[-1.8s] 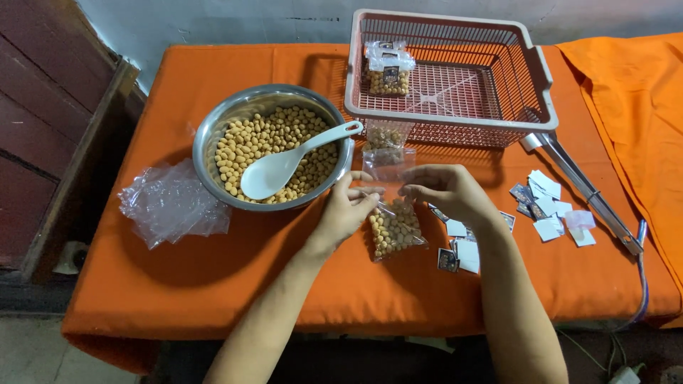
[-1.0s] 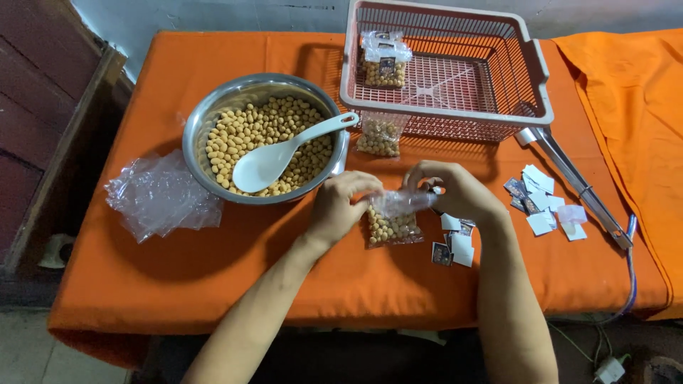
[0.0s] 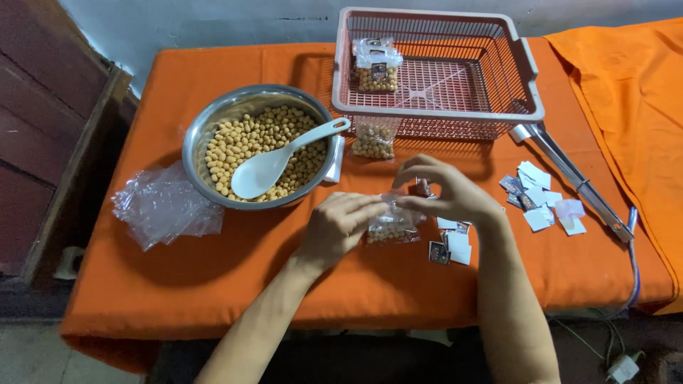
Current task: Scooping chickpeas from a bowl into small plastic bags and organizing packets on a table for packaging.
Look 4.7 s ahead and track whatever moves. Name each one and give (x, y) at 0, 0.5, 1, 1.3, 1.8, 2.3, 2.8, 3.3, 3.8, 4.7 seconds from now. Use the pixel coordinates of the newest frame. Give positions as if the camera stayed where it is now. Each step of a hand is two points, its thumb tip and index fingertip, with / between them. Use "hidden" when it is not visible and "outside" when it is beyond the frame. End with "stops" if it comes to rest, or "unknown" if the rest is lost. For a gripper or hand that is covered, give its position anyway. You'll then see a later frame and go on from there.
left hand: (374, 219)/(388, 206) (368, 182)/(368, 169) (366, 183)/(364, 168) (363, 190)/(367, 186) (363, 194)/(368, 187) (366, 190)/(367, 178) (361, 188)/(365, 174) (356, 192)/(362, 187) (368, 186)/(369, 174) (363, 189)/(368, 179)
right hand: (396, 202)/(394, 191) (394, 181)/(395, 163) (395, 175)/(394, 166) (398, 196)/(400, 183) (404, 177)/(392, 171) (402, 183)/(397, 169) (404, 179)/(401, 163) (404, 186)/(403, 180) (400, 201)/(394, 166) (400, 191)/(396, 182)

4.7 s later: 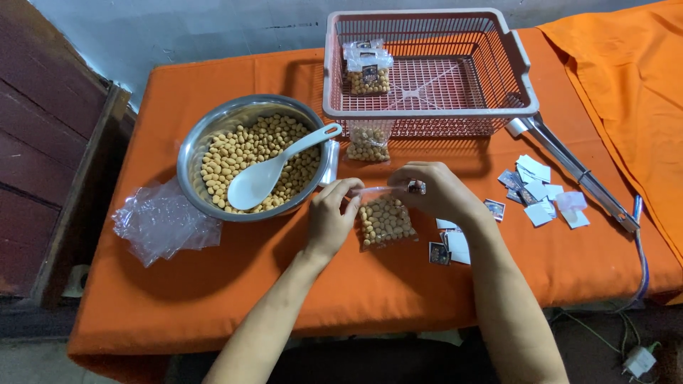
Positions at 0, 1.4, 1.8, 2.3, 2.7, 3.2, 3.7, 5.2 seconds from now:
white square label: (459, 247) (459, 247) (459, 247) (459, 247) (459, 247) (459, 247) hidden (516, 240)
left hand: (359, 196)/(363, 185) (367, 204)/(367, 188) (359, 198)/(365, 190) (359, 205)/(367, 196) (381, 231)/(379, 200) (389, 238)/(378, 209) stops
right hand: (395, 196)/(391, 187) (394, 200)/(389, 193) (396, 192)/(392, 194) (392, 203)/(395, 197) (398, 205)/(399, 202) (397, 244)/(387, 211) (467, 258)/(471, 241) (456, 248)/(453, 242)

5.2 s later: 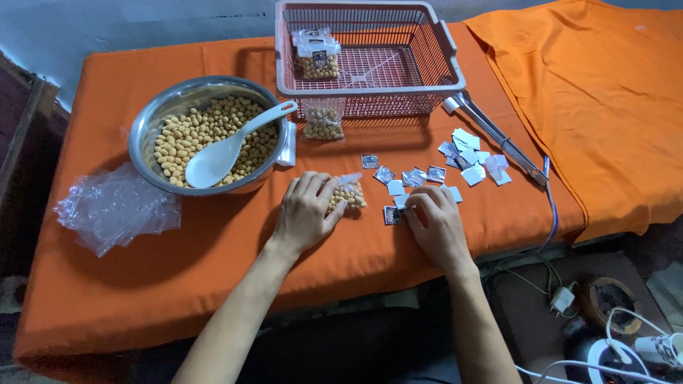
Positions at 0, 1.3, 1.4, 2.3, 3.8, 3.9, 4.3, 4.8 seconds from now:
clear bag of chickpeas: (345, 193) (336, 197) (336, 197) (334, 197) (325, 194) (323, 194) (326, 198) (337, 203)
small square printed label: (412, 207) (331, 181) (332, 181) (332, 182) hidden (327, 186) (330, 188) (334, 191)
left hand: (345, 201)/(336, 182) (340, 203)/(324, 187) (342, 204)/(323, 188) (345, 205)/(329, 181) (323, 187)/(329, 180) (319, 185)/(323, 176) (313, 186)/(318, 177) (322, 200)/(324, 170)
right hand: (408, 208)/(404, 201) (335, 180)/(323, 172) (335, 182)/(322, 172) (338, 180)/(327, 169) (335, 205)/(332, 178) (327, 210)/(330, 180) (321, 223)/(322, 186) (345, 199)/(325, 175)

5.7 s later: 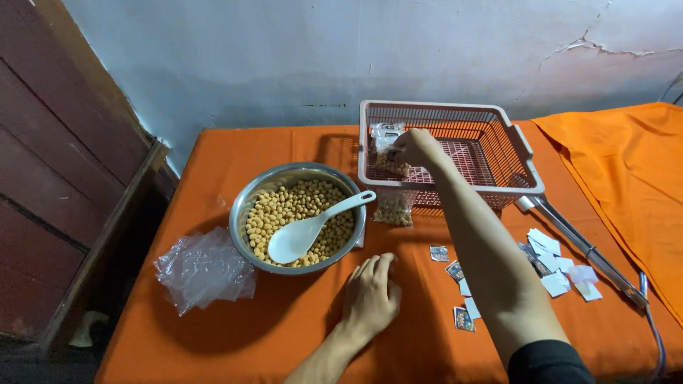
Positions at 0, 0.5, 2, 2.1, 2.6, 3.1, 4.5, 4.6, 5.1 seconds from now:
clear bag of chickpeas: (394, 209) (394, 209) (409, 254) (409, 255) (407, 254) (408, 256) (402, 249) (401, 250) (405, 293)
small square printed label: (399, 194) (395, 155) stops
left hand: (391, 284)/(394, 259) (388, 283)/(396, 264) (416, 249)/(416, 244) (408, 249)/(409, 255) (417, 249)/(417, 242) (415, 255)/(414, 249) (402, 261)/(392, 236) (411, 271)/(399, 240) (400, 265)/(396, 258)
right hand: (402, 156)/(394, 149) (408, 216)/(422, 220) (411, 211)/(406, 205) (422, 217)/(414, 190) (422, 225)/(416, 215) (427, 227)/(436, 181) (412, 261)/(397, 220) (414, 258)/(398, 224) (416, 292)/(413, 263)

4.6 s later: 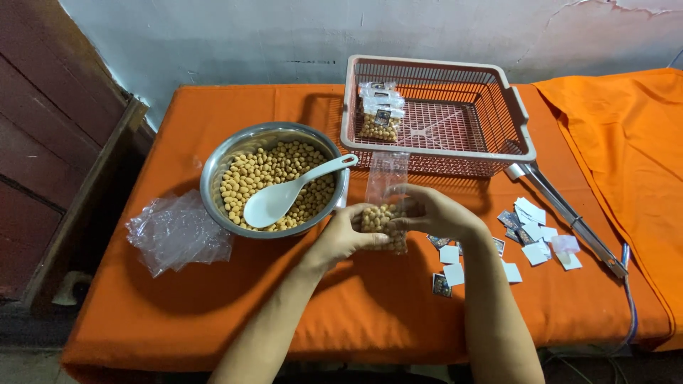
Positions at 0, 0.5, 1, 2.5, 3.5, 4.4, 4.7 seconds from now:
clear bag of chickpeas: (382, 219) (384, 261) (387, 254) (388, 252) (391, 250) stops
left hand: (391, 240)/(381, 208) (380, 233)/(377, 226) (367, 217)/(363, 213) (376, 226)/(367, 207) (364, 227)/(373, 227) (377, 226)/(383, 217) (372, 229)/(380, 224)
right hand: (394, 227)/(381, 191) (394, 261)/(393, 232) (401, 220)/(401, 218) (401, 229)/(397, 209) (403, 228)/(402, 226) (405, 224)/(403, 218) (405, 231)/(404, 227)

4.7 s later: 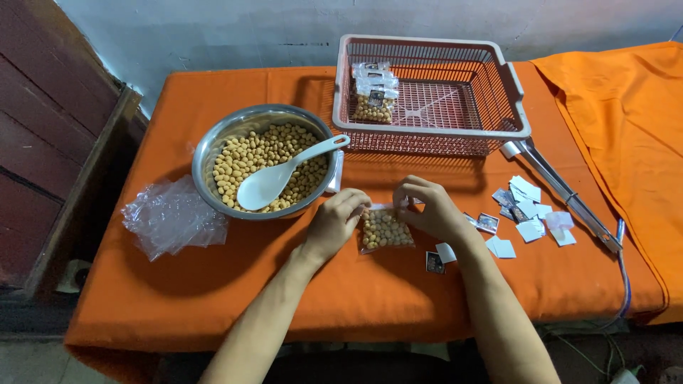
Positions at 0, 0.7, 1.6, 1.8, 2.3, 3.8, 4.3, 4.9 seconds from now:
clear bag of chickpeas: (385, 228) (389, 240) (393, 241) (392, 240) (391, 241) (375, 242) stops
small square printed label: hidden hidden (471, 247) (471, 247) (470, 247) (383, 226) stops
white square label: (503, 249) (503, 249) (504, 253) (517, 247) stops
left hand: (364, 209)/(372, 203) (374, 225)/(383, 217) (385, 257)/(386, 230) (385, 256)/(386, 230) (385, 256)/(386, 232) (382, 264)/(375, 226) (385, 259)/(378, 227) (374, 258)/(372, 216)
right hand: (397, 210)/(396, 205) (394, 228)/(395, 226) (496, 258)/(504, 247) (514, 254)/(524, 241) (470, 251)/(478, 240) (389, 231)/(399, 204) (388, 229)/(395, 210) (372, 259)/(375, 229)

